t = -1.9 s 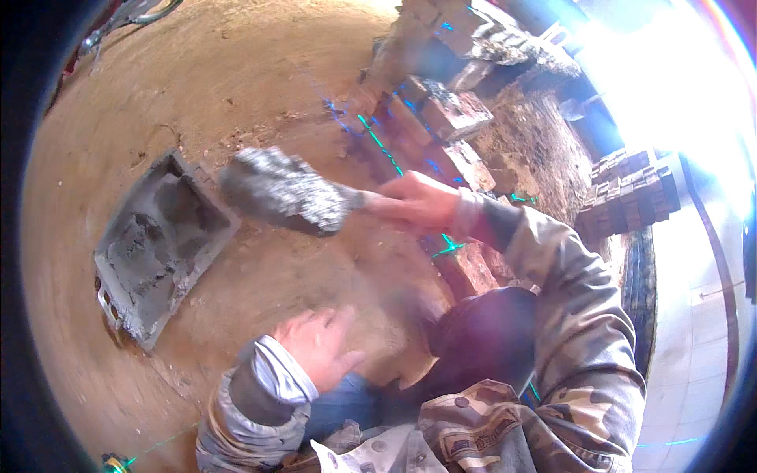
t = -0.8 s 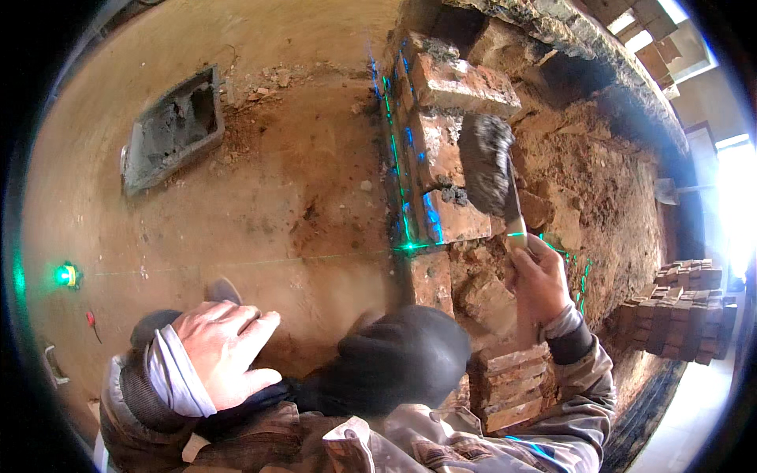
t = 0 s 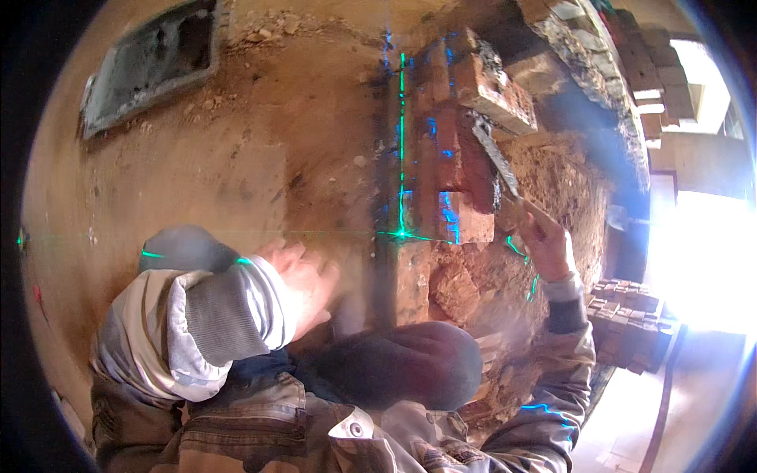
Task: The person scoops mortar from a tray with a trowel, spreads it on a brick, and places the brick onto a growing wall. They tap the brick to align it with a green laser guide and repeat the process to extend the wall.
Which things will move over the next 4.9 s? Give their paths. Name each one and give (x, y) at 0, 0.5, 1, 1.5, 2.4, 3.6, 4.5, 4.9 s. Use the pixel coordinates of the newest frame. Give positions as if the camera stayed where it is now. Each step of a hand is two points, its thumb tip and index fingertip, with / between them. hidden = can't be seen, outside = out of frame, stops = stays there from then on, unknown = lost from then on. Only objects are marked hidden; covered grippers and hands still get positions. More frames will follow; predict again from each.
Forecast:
steel brick trowel with wooden handle: (509, 180) (528, 223) (533, 223) (530, 266) (425, 265) (478, 176) (529, 204) (496, 209)
left hand: (321, 316)/(321, 269) (325, 332)/(333, 278) (326, 329)/(335, 278) (323, 330)/(338, 279) (309, 315)/(312, 264) (293, 305)/(277, 256) (338, 336)/(350, 283) (311, 390)/(334, 331)
right hand: (528, 230)/(528, 208) (568, 284)/(562, 254) (568, 276)/(563, 248) (567, 318)/(560, 290) (419, 293)/(406, 302) (491, 192)/(488, 215) (553, 217)/(557, 231) (519, 219)/(524, 225)

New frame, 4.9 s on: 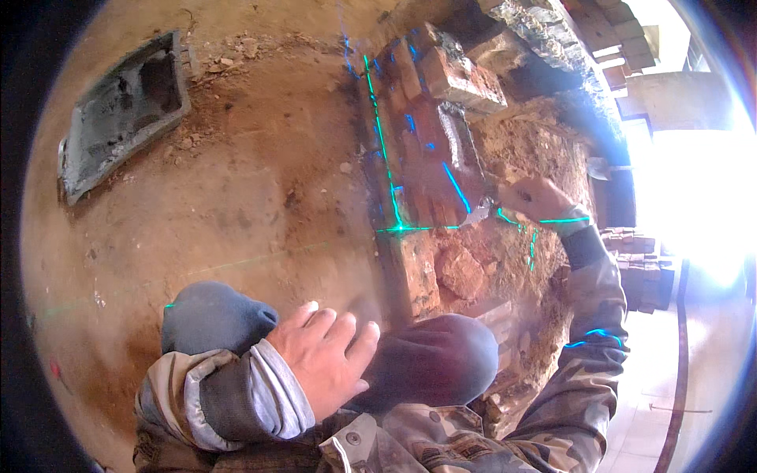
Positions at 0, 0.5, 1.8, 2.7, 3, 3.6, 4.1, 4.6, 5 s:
steel brick trowel with wooden handle: (483, 189) (486, 181) (549, 251) (503, 354) (505, 356) (498, 349) (530, 330) (523, 313) (533, 289)
reddish clay brick: hidden hidden hidden (491, 310) (491, 311) (547, 290) (539, 276) (566, 267) (532, 251)
left hand: (360, 387)/(370, 329) (357, 398)/(368, 341) (352, 355)/(360, 306) (482, 325)/(475, 300) (480, 322)/(478, 296) (538, 263)/(537, 270) (553, 246)/(543, 258) (554, 218)/(559, 245) (504, 223)/(509, 226)
right hand: (505, 195)/(510, 199) (528, 191)/(526, 191) (530, 275)/(524, 288) (489, 356)/(480, 366) (488, 358)/(481, 365) (480, 351)/(481, 354) (515, 340)/(506, 346) (503, 322)/(496, 332) (519, 303)/(507, 314)

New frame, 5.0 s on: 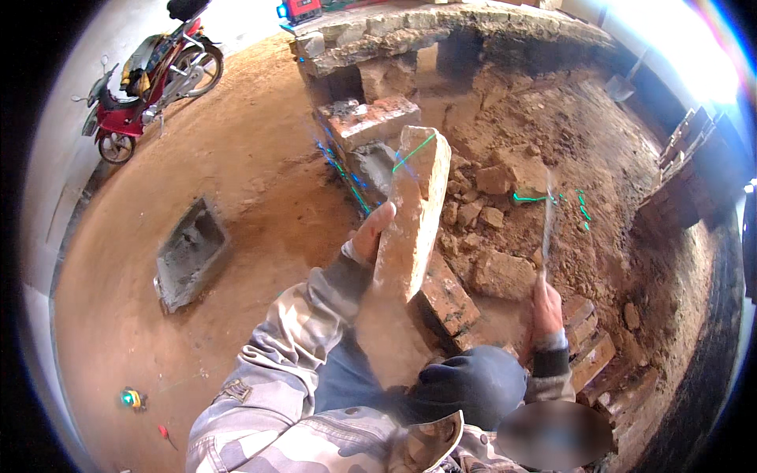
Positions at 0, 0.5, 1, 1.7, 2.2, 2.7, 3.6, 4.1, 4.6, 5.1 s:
steel brick trowel with wooden handle: (545, 251) (476, 242) (460, 233) (515, 263) (514, 272) (528, 270) (524, 283) (511, 280) (507, 264) (458, 164)
reddish clay brick: (413, 213) (391, 209) (391, 212) (387, 193) (382, 185) (375, 191) (375, 177) (386, 182) (387, 176) (395, 175)
left hand: (377, 208)/(420, 205) (369, 222)/(400, 195) (382, 232)/(396, 193) (336, 178)/(384, 164) (334, 178)/(393, 168) (369, 153)/(374, 164) (392, 154)/(365, 157) (402, 155)/(360, 154) (390, 187)/(369, 217) (417, 200)/(411, 222)
right hand: (535, 275)/(530, 294) (489, 257)/(488, 279) (474, 284)/(476, 254) (513, 295)/(505, 302) (513, 302)/(504, 310) (526, 302)/(517, 309) (524, 316)/(515, 323) (512, 312)/(506, 320) (512, 300)/(510, 307) (485, 211)/(483, 200)

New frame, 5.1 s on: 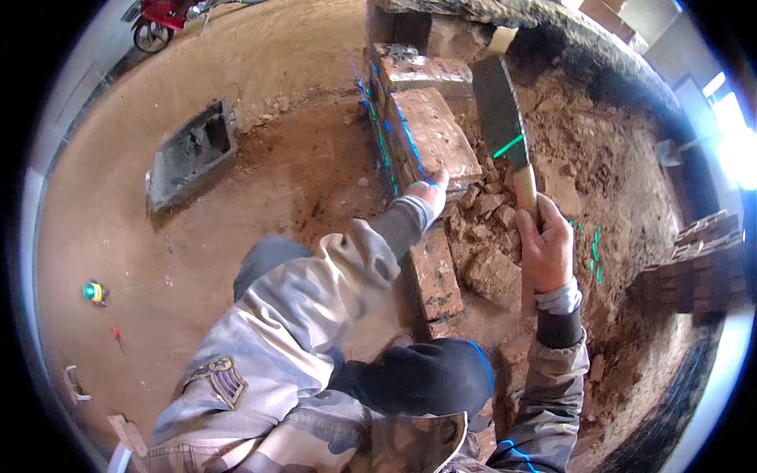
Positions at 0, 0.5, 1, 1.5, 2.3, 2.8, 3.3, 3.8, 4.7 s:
steel brick trowel with wooden handle: (512, 151) (484, 157) (466, 124) (462, 135) (478, 154) (490, 150) (497, 171) (523, 178) (508, 214)
left hand: (449, 170)/(432, 190) (464, 180)/(449, 196) (444, 191)/(444, 181) (449, 180)/(438, 185) (429, 154)/(411, 172) (430, 168)/(410, 175) (409, 112)/(378, 86) (416, 124)/(403, 83) (413, 122)/(410, 79)
right hand: (521, 212)/(523, 199) (513, 204)/(518, 201) (491, 165)/(494, 160) (491, 179)/(494, 175) (499, 204)/(502, 195) (508, 203)/(509, 195) (529, 220)/(528, 211) (557, 233)/(551, 223) (547, 263)/(545, 243)

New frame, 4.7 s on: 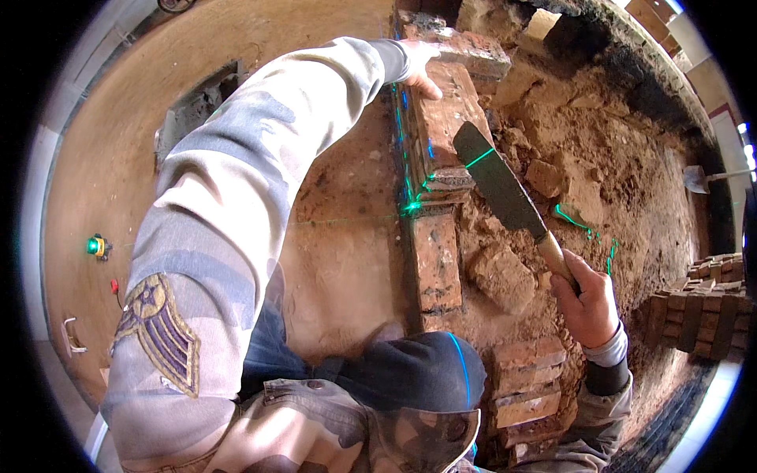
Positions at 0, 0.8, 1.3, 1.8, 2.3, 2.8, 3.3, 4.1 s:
steel brick trowel with wooden handle: (525, 216) (532, 206) (482, 210) (579, 121) (536, 103) (510, 151) (492, 120) (405, 194)
left hand: (435, 98)/(437, 52) (464, 157)/(475, 104) (463, 157)/(473, 104) (402, 116)/(396, 86) (412, 140)/(382, 123) (441, 136)/(406, 115) (454, 143)/(425, 129) (332, 283)/(347, 271)
right hand: (559, 280)/(561, 256) (570, 224)/(586, 211) (529, 234)/(544, 217) (587, 180)/(576, 182) (551, 136)/(527, 156) (534, 189)/(512, 213) (515, 162)/(499, 178) (409, 238)/(425, 261)

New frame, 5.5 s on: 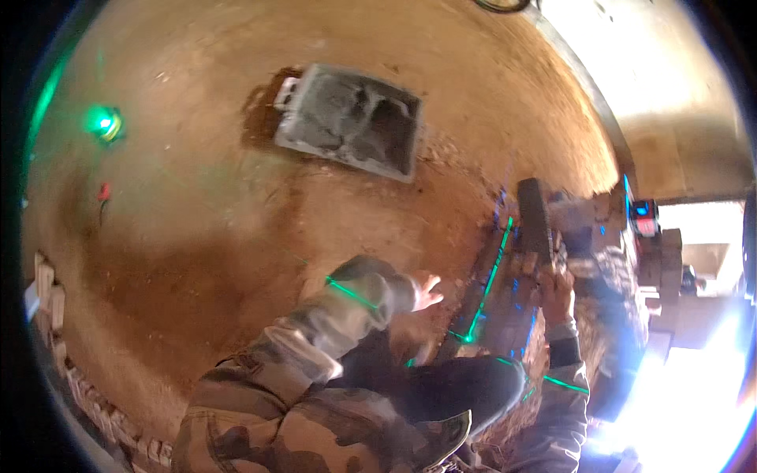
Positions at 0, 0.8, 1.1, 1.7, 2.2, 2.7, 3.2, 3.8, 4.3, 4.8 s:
steel brick trowel with wooden handle: (542, 239) (374, 135) (352, 115) (364, 142) (344, 138) (469, 221) (528, 346) (566, 288) (568, 267) (572, 296)
left hand: (440, 298)/(435, 280) (236, 283)/(233, 275) (266, 270)/(254, 261) (282, 263)/(265, 256) (281, 249)/(267, 244) (386, 253)/(374, 244) (383, 256)/(366, 239) (346, 286)/(326, 268) (422, 320)/(407, 293) (441, 295)/(426, 269)
right hand: (544, 277)/(544, 276) (378, 137)/(386, 135) (365, 121)/(372, 121) (360, 139)/(372, 142) (361, 135)/(372, 149) (484, 234)/(477, 255) (527, 369)/(514, 381) (556, 315)/(556, 309) (569, 294)/(572, 283) (586, 322)/(584, 311)

